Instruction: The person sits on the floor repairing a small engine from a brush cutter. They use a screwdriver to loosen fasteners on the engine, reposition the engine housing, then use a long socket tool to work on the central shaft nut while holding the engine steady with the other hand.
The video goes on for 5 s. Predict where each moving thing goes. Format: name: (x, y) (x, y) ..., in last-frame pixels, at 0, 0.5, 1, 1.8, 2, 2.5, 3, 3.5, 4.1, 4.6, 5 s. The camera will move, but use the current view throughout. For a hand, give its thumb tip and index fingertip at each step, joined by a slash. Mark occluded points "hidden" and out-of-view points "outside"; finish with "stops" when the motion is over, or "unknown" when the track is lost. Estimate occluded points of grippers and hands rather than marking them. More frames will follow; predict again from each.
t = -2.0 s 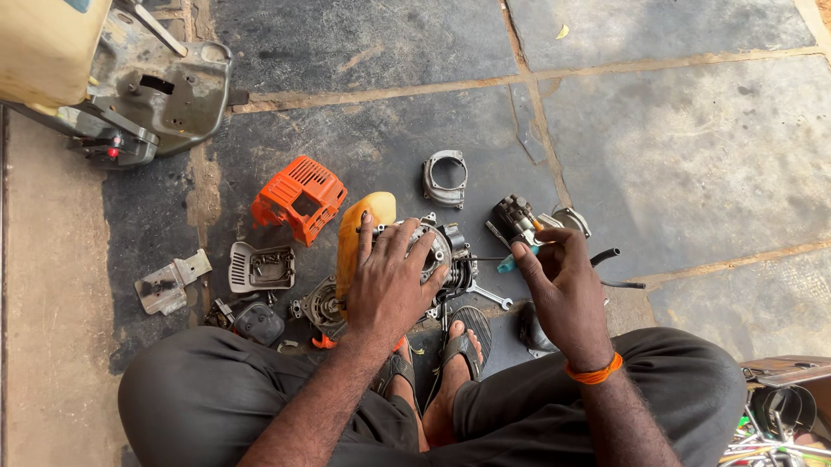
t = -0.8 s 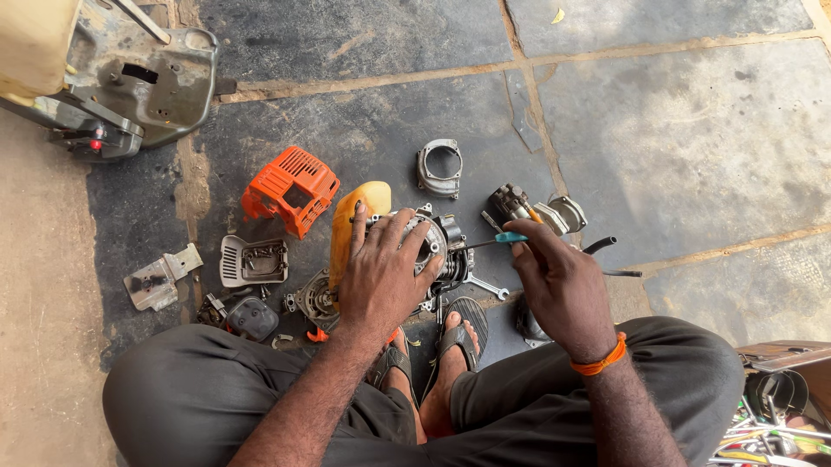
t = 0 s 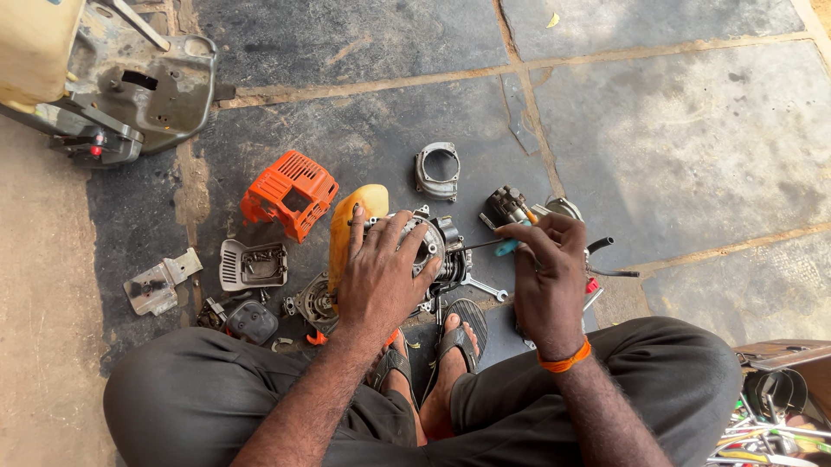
teal T-handle screwdriver: (505, 241) (499, 240) (500, 245) (499, 241) (494, 240) (508, 258) (509, 248) (513, 248) (510, 240) (532, 227) (527, 225)
left hand: (438, 260)/(420, 224) (438, 262)/(420, 225) (436, 262)/(418, 226) (459, 273)/(457, 230) (462, 261)/(460, 222) (479, 252)/(489, 240) (490, 257)/(481, 246) (461, 264)/(456, 232) (449, 262)/(445, 248) (451, 258)/(450, 240) (454, 255)/(450, 239)
right hand: (517, 247)/(500, 231) (523, 254)/(515, 220) (515, 243)/(528, 223) (512, 252)/(510, 222) (498, 249)/(510, 216) (520, 254)/(500, 235) (496, 261)/(493, 244) (494, 263)/(517, 220) (525, 252)/(517, 226) (536, 229)/(548, 210) (532, 226)/(546, 208)

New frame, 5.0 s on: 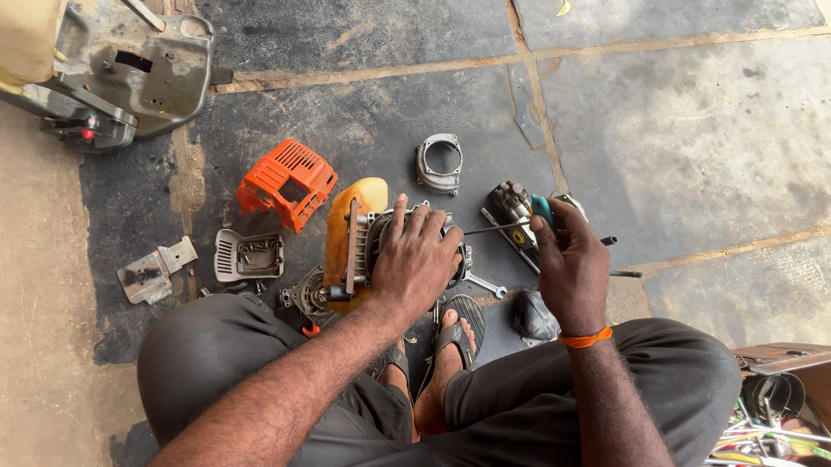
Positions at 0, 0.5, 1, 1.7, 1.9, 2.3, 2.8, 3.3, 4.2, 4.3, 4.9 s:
teal T-handle screwdriver: (527, 222) (516, 228) (503, 238) (497, 221) (498, 223) (500, 222) (493, 225) (488, 230) (480, 238) (474, 234) (516, 223)
left hand: (453, 252)/(449, 235) (445, 254)/(449, 237) (449, 255)/(448, 241) (451, 253)/(450, 233) (454, 254)/(450, 231) (458, 257)/(452, 232) (440, 257)/(441, 201) (437, 260)/(440, 204) (428, 264)/(446, 222) (427, 255)/(441, 212) (439, 257)/(449, 213)
right hand: (533, 223)/(546, 204) (518, 234)/(533, 209) (498, 250)/(510, 220) (510, 221)/(515, 190) (501, 222)/(517, 192) (474, 213)/(515, 182) (460, 208)/(519, 194) (499, 183)/(506, 195) (484, 216)/(493, 238) (484, 211)/(486, 224) (510, 227)/(529, 219)

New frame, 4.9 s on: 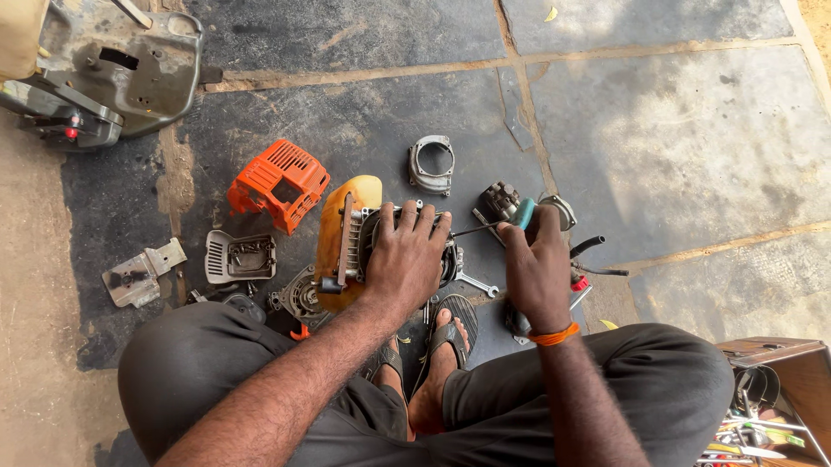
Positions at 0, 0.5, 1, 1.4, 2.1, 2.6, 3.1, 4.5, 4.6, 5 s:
teal T-handle screwdriver: (508, 222) (497, 222) (491, 223) (497, 220) (496, 225) (491, 229) (499, 223) (503, 225) (496, 229) (501, 220)
left hand: (432, 255)/(442, 212) (431, 257)/(440, 211) (429, 258)/(438, 210) (428, 260)/(435, 211) (435, 254)/(435, 234) (437, 256)/(431, 245) (440, 257)/(439, 236) (459, 244)/(425, 200) (452, 260)/(422, 208) (436, 267)/(418, 212)
right hand: (502, 226)/(521, 218) (514, 229)/(499, 198) (492, 212)/(511, 213) (508, 231)/(500, 198) (504, 225)/(534, 200) (516, 226)/(503, 232) (511, 233)/(511, 206) (508, 236)/(508, 208) (514, 241)/(495, 228) (524, 222)/(537, 207)

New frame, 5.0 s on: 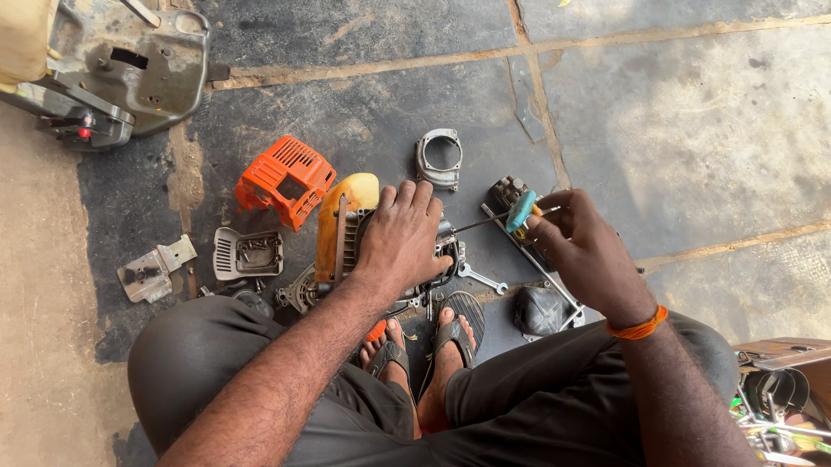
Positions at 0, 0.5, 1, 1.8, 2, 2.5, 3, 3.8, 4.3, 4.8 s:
teal T-handle screwdriver: (508, 215) (503, 227) (506, 223) (505, 218) (515, 225) (507, 225) (507, 226) (504, 280) (486, 282) (486, 282)
right hand: (530, 218)/(545, 201) (520, 228)/(502, 221) (539, 209)/(519, 202) (522, 219)/(511, 217) (540, 211)/(543, 188) (522, 237)/(514, 212) (521, 227)/(511, 211) (505, 279)/(500, 272) (465, 239)/(473, 227) (458, 245)/(459, 233)

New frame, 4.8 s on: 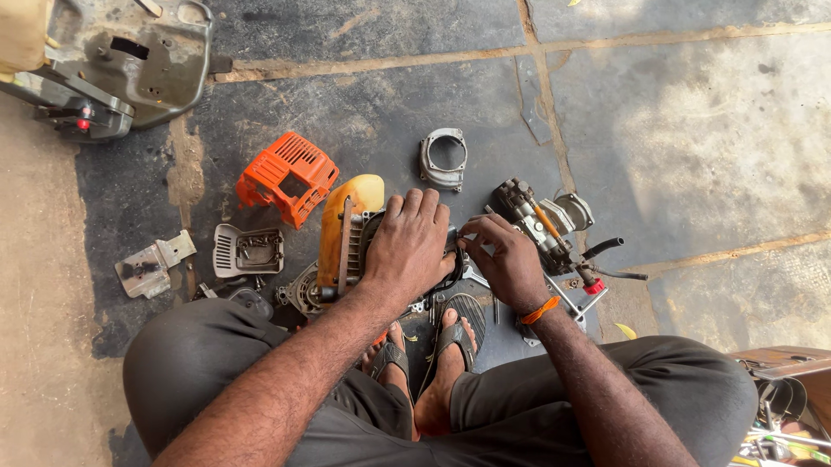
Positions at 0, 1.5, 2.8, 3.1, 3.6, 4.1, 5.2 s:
black ignition coil with wires: (451, 237) (466, 234) (367, 352) (2, 349) (142, 355) (164, 367) hidden
left hand: (449, 259)/(429, 216) (464, 254)/(455, 215) (377, 378)/(352, 311) (54, 360)/outside (149, 335)/(128, 371) (167, 359)/(190, 360) (169, 388)/(165, 380)
right hand: (462, 246)/(463, 234) (503, 225)/(494, 225) (487, 264)/(495, 279) (510, 247)/(515, 262) (503, 242)/(509, 260) (464, 325)/(454, 326) (564, 238)/(562, 229)

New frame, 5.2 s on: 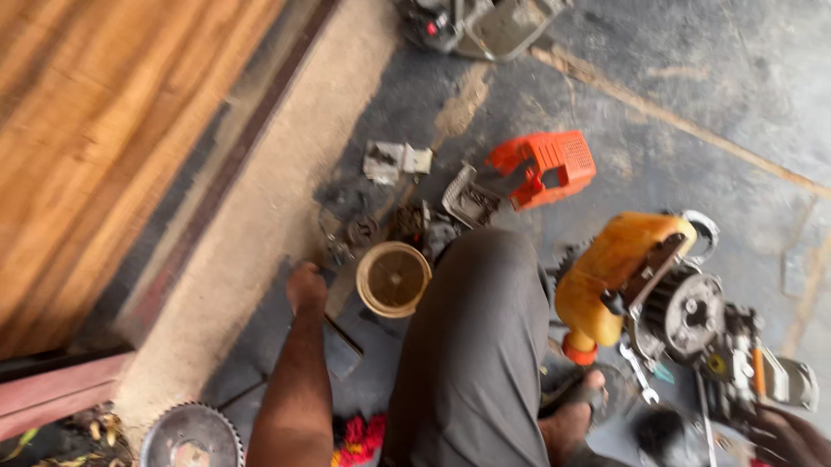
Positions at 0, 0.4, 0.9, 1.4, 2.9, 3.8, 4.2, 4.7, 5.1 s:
small engine with yellow fuel tank: (652, 296) (652, 296) (652, 296) (606, 286) (597, 283) (587, 277) (600, 290) (603, 290) (609, 287)
left hand: (320, 262)/(320, 254) (293, 251)/(277, 248) (513, 162)/(468, 104) (621, 254)/(567, 211) (559, 230)/(547, 240) (553, 218)/(529, 220) (575, 234)/(546, 226) (571, 233)/(548, 224) (573, 236)/(554, 205)
right hand: (755, 410)/(746, 397) (719, 403)/(712, 390) (710, 356)/(666, 347) (673, 335)/(624, 328) (734, 360)/(655, 336) (706, 352)/(659, 327) (670, 345)/(647, 336) (665, 335)/(656, 329) (686, 327)/(687, 310)

